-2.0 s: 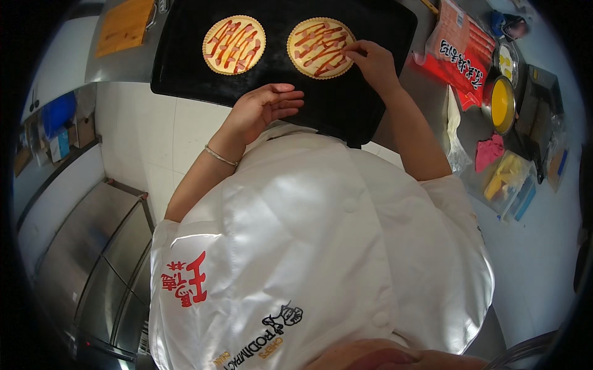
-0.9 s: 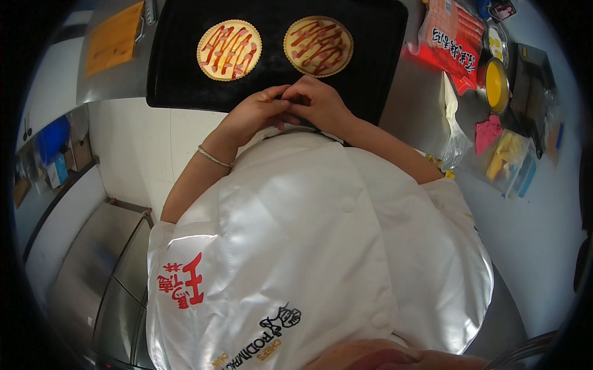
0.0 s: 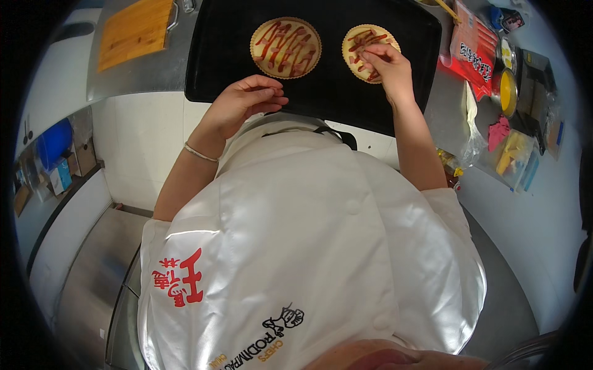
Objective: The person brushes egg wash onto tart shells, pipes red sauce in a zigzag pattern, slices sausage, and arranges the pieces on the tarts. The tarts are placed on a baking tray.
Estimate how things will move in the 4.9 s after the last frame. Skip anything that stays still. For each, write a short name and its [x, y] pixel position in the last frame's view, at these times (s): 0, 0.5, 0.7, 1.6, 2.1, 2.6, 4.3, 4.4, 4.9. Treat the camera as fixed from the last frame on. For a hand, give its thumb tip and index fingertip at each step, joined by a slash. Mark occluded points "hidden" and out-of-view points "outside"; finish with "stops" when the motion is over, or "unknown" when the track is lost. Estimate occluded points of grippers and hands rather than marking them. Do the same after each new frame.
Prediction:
small pink sausage piece: [360, 52] [340, 49] [332, 71] [340, 94] [337, 94] [336, 84] [323, 86] stops
left hand: [271, 89]/[279, 85] [226, 62]/[227, 59] [252, 35]/[254, 31] [251, 24]/[255, 18] [263, 32]/[281, 23] [227, 64]/[244, 51] [294, 70]/[297, 62] [283, 69]/[281, 62] [272, 63]/[272, 56]
right hand: [365, 54]/[366, 48] [347, 47]/[347, 43] [339, 70]/[339, 65] [346, 94]/[347, 87] [344, 95]/[343, 88] [342, 85]/[341, 80] [327, 85]/[326, 74] [328, 84]/[327, 74] [332, 84]/[330, 76]

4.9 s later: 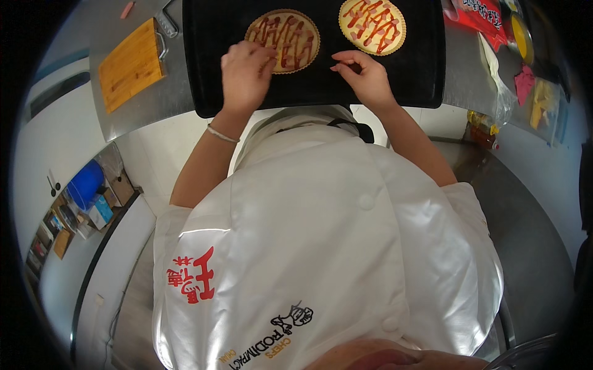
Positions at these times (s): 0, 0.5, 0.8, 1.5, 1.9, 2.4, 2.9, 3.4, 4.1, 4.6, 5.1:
small pink sausage piece: [334, 68] [353, 67] [406, 39] [383, 1] [354, 4] [356, 4] hidden hidden hidden hidden hidden
left hand: [272, 61]/[268, 54] [272, 78]/[266, 72] [283, 77]/[277, 56] [328, 83]/[323, 66] [332, 88]/[328, 69] [341, 86]/[335, 66] [350, 55]/[331, 47] [401, 90]/[394, 59] [174, 224]/[162, 221] [214, 246]/[214, 246] [194, 238]/[196, 238]
right hand: [340, 66]/[336, 58] [360, 67]/[358, 62] [408, 40]/[408, 38] [387, 1]/outside outside [400, 3]/outside [427, 45]/[417, 40] [357, 96]/[339, 88] [164, 221]/[161, 213] [112, 201]/[114, 197] [104, 206]/[101, 204]

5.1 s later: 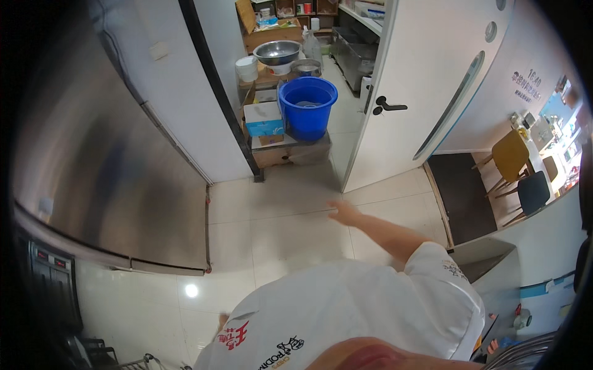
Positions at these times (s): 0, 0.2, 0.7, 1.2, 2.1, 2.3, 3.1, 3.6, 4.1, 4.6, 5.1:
white door with black handle: [422, 92] [422, 92] [425, 87] [379, 32] stops
left hand: [228, 311]/[225, 309] [229, 229]/[227, 226] [231, 225]/[229, 227] [276, 111]/[276, 110] [341, 1]/[339, 2] outside [308, 38]/[304, 39] [301, 27]/[297, 27] [308, 24]/[304, 26] [311, 25]/[308, 27] [313, 28]/[310, 30]
right hand: [329, 215]/[327, 202] [342, 173]/[342, 161] [358, 141]/[358, 139] [349, 120]/[352, 122] [362, 70]/[361, 71] [358, 60]/[358, 61] [318, 23]/[316, 22] outside outside outside outside

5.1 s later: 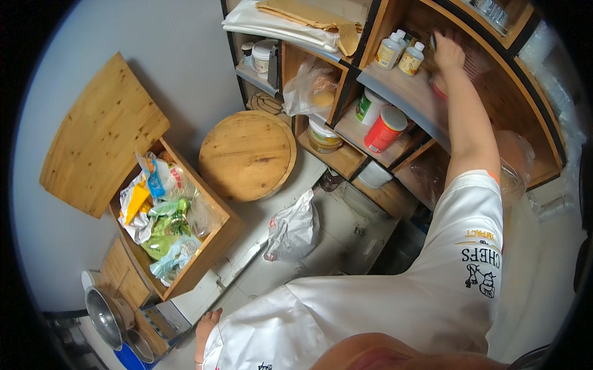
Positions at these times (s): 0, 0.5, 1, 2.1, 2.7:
green and yellow can: [435, 44] [160, 243] outside outside hidden
left hand: [219, 321]/[218, 310] [198, 357]/[183, 348] outside outside outside
right hand: [444, 48]/[436, 29] [217, 160]/[206, 111] outside unknown

